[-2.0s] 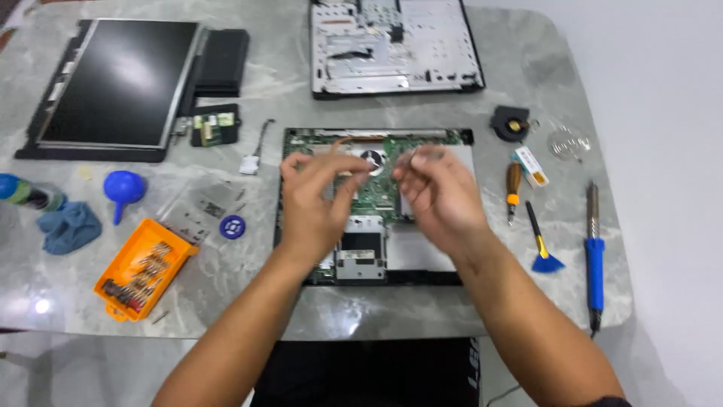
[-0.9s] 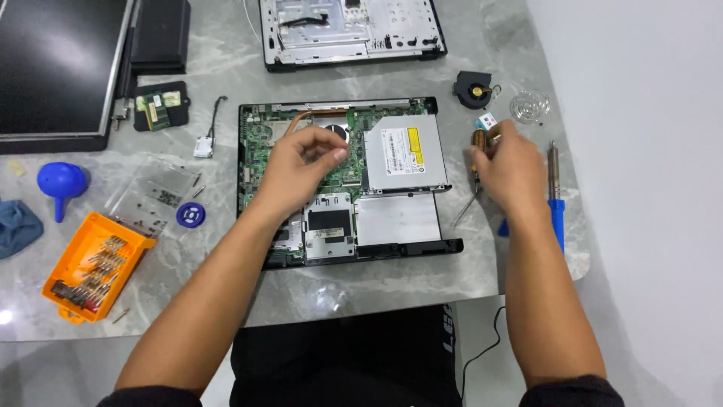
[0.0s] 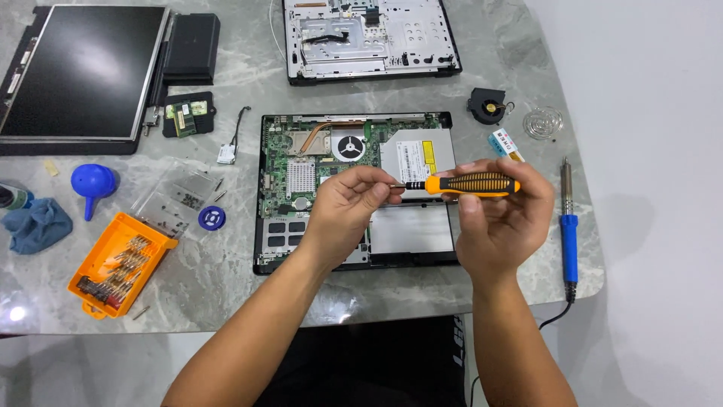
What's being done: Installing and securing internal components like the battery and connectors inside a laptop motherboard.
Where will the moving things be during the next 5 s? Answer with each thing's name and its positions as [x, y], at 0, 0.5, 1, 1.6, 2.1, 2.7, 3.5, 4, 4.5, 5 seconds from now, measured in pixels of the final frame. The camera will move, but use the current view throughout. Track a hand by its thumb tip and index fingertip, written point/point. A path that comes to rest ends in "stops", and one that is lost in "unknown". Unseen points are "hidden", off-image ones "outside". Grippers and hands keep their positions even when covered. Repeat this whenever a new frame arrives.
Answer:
orange and black screwdriver: [465, 184] [439, 183] [440, 169] [428, 148] [389, 142] [381, 143] [377, 145] [372, 145] [371, 153] [382, 147]
left hand: [386, 183]/[392, 180] [388, 180]/[391, 178] [379, 173]/[384, 167] [371, 182]/[349, 148] [378, 206]/[368, 177] [374, 205]/[369, 176] [373, 206]/[369, 174] [374, 204]/[368, 174] [365, 175]/[364, 142] [382, 159]/[382, 141]
right hand: [467, 191]/[505, 163] [441, 188]/[460, 163] [441, 175]/[471, 148] [432, 152]/[450, 122] [396, 145]/[400, 105] [386, 146]/[384, 106] [380, 143]/[374, 119] [378, 135]/[365, 118] [368, 142]/[370, 124] [372, 142]/[367, 122]

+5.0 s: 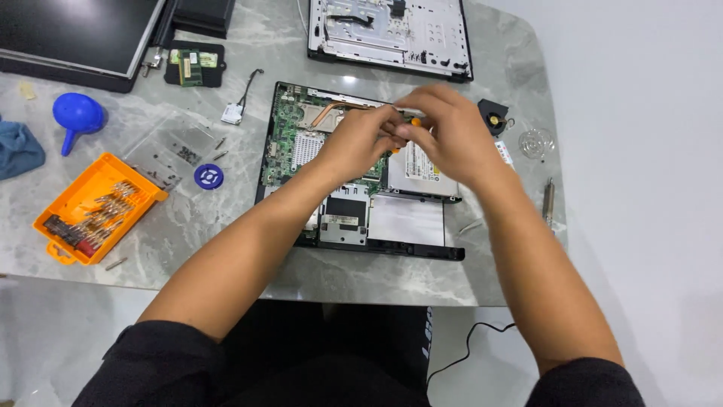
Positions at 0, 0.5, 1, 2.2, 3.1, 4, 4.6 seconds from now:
left hand: [399, 144]/[402, 127] [401, 151]/[400, 136] [400, 155]/[400, 137] [407, 155]/[400, 135] [401, 149]/[401, 142] [405, 153]/[405, 143] [399, 157]/[412, 141]
right hand: [397, 125]/[396, 104] [394, 127]/[409, 118] [394, 128]/[405, 100] [397, 119]/[417, 120] [408, 134]/[403, 125] [398, 123]/[416, 115] [404, 125]/[429, 129]

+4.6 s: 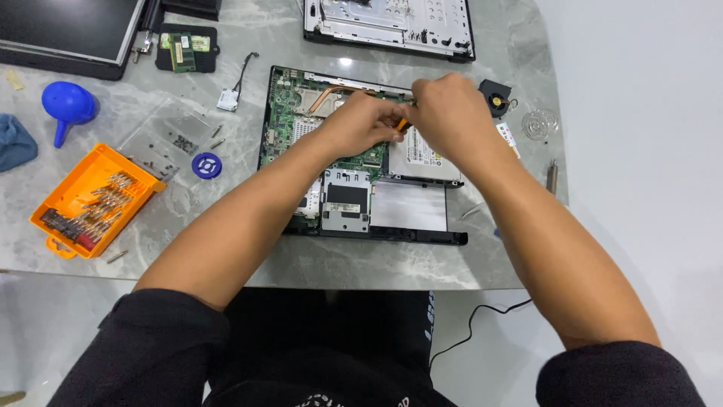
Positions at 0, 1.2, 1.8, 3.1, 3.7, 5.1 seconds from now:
left hand: [400, 142]/[413, 125] [398, 138]/[388, 139] [394, 138]/[394, 138] [396, 135]/[395, 138] [397, 136]/[404, 124] [393, 147]/[402, 130]
right hand: [405, 108]/[431, 111] [405, 122]/[399, 97] [396, 109]/[413, 114] [405, 115]/[421, 114] [409, 120]/[400, 105] [402, 112]/[419, 111]

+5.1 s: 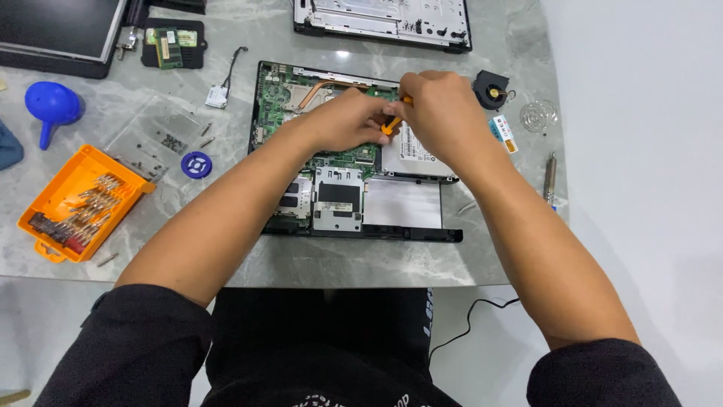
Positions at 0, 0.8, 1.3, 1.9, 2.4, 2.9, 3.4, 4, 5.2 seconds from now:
orange and black screwdriver: [396, 118] [396, 113] [393, 111] [395, 113] [393, 115] [392, 115] [393, 120] [509, 134] hidden
left hand: [387, 143]/[396, 125] [384, 131]/[384, 126] [394, 143]/[383, 129] [387, 134]/[388, 128] [385, 139]/[385, 130] [385, 134]/[383, 130] [376, 118]/[392, 104] [306, 240]/[296, 188] [294, 235]/[274, 185]
right hand: [395, 106]/[413, 105] [389, 104]/[415, 104] [380, 106]/[405, 106] [392, 104]/[401, 100] [378, 107]/[405, 106] [397, 108]/[396, 96] [381, 109]/[410, 107] [508, 151]/[521, 146] [393, 135]/[409, 82]

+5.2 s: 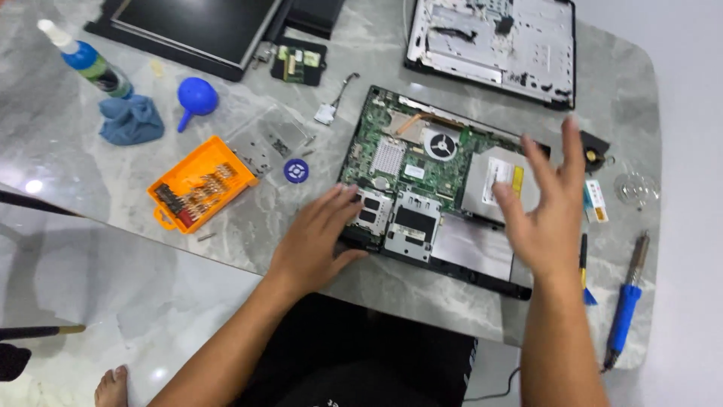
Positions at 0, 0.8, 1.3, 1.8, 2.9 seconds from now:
laptop base with green motherboard: [441, 190] [441, 190] [438, 183] [451, 174] [433, 188]
left hand: [367, 253]/[360, 202] [368, 248]/[331, 180] [344, 182]/[339, 170] [353, 199]/[339, 163] [346, 206]/[335, 173]
right hand: [496, 183]/[521, 135] [474, 292]/[511, 255] [477, 293]/[498, 279] [483, 281]/[509, 273] [479, 289]/[497, 281]

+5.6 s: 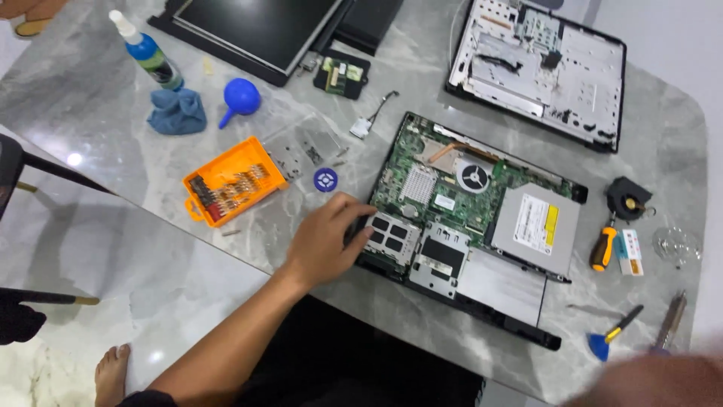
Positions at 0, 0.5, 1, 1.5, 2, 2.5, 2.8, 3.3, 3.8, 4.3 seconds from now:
black laptop battery: [371, 23] [371, 23] [369, 14] [375, 12] [450, 36] [513, 182] [540, 201] [536, 211] [558, 310] [555, 308]
left hand: [370, 230]/[374, 210] [369, 230]/[371, 210] [369, 230]/[372, 209] [370, 232]/[374, 212] [363, 216]/[366, 198] [521, 223]/[550, 157] [549, 237]/[583, 169] [498, 203]/[503, 175] [455, 331]/[488, 233] [441, 313]/[479, 241]

